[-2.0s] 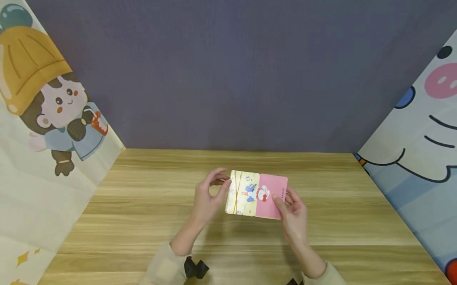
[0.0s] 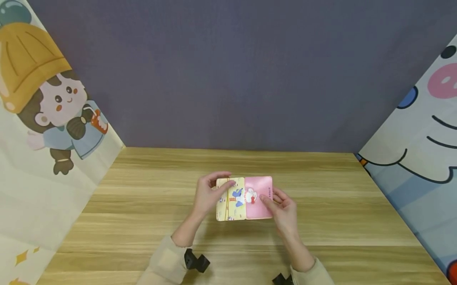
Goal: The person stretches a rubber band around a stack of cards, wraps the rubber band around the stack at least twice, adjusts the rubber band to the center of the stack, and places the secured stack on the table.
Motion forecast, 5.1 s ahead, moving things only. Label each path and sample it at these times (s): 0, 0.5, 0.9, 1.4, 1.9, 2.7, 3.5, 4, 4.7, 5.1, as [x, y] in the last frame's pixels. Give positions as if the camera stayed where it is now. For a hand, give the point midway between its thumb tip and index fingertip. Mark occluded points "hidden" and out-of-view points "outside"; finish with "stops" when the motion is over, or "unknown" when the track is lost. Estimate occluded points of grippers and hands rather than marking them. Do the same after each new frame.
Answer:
pink and yellow card stack: [245, 199] [247, 199] [245, 200] [243, 201] [246, 194] [254, 182] [251, 183] stops
yellow rubber band: [228, 199] [230, 199] [228, 201] [227, 202] [230, 193] [237, 180] stops
left hand: [235, 180] [230, 181] [234, 183] [235, 183] [229, 176] [228, 193] [232, 204] [238, 204] [234, 204] [242, 206]
right hand: [267, 194] [269, 194] [266, 195] [264, 199] [269, 194] [278, 185] [275, 186] stops

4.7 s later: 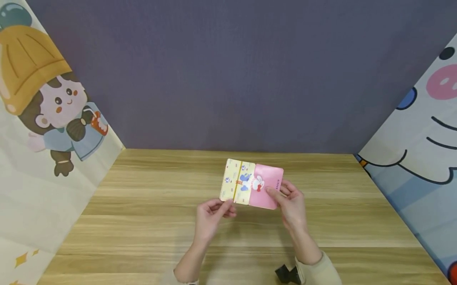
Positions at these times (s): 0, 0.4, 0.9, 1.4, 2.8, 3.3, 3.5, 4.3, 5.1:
pink and yellow card stack: [252, 184] [249, 184] [251, 183] [249, 186] [248, 191] [246, 193] [245, 195] [244, 195] [242, 199]
yellow rubber band: [238, 182] [236, 182] [239, 182] [236, 185] [237, 191] [235, 192] [234, 194] [234, 196] [233, 199]
left hand: [234, 205] [241, 208] [238, 205] [238, 208] [228, 190] [225, 178] [224, 174] [233, 174] [237, 181]
right hand: [275, 187] [273, 189] [275, 188] [273, 189] [269, 192] [270, 195] [268, 196] stops

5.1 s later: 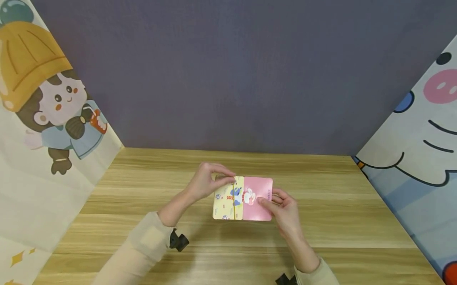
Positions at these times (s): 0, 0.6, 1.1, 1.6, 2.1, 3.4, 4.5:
pink and yellow card stack: [243, 199] [245, 198] [243, 200] [242, 200] [242, 202] [242, 202] [255, 194]
yellow rubber band: [234, 199] [236, 198] [236, 200] [236, 200] [236, 202] [238, 203] [252, 194]
left hand: [238, 181] [239, 180] [241, 185] [241, 183] [240, 186] [245, 187] [215, 190]
right hand: [266, 198] [265, 198] [263, 199] [263, 199] [263, 200] [262, 200] [278, 196]

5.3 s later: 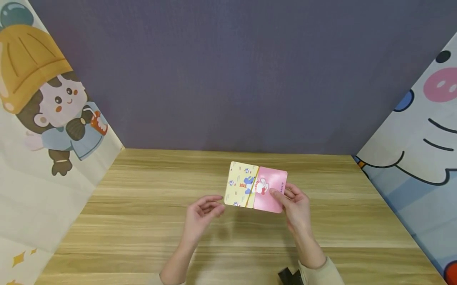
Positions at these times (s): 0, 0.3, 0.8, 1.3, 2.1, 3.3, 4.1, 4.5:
pink and yellow card stack: [256, 187] [256, 185] [253, 184] [250, 185] [246, 186] [248, 186] [248, 184] [246, 182]
left hand: [224, 205] [231, 209] [240, 208] [242, 207] [240, 210] [224, 200] [222, 186] [223, 185]
right hand: [281, 190] [280, 189] [278, 188] [274, 188] [270, 188] [271, 187] [269, 184] [266, 181]

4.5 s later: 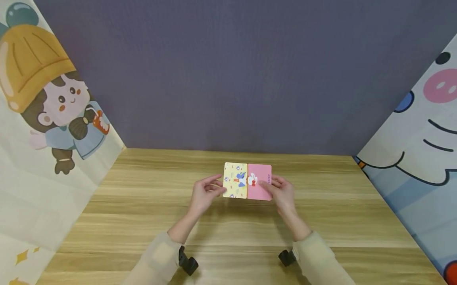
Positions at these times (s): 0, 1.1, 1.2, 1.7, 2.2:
pink and yellow card stack: [247, 181] [243, 185] [243, 186] stops
yellow rubber band: [247, 181] [243, 185] [242, 186] stops
right hand: [267, 181] [259, 184] [259, 184] [258, 187] [259, 188]

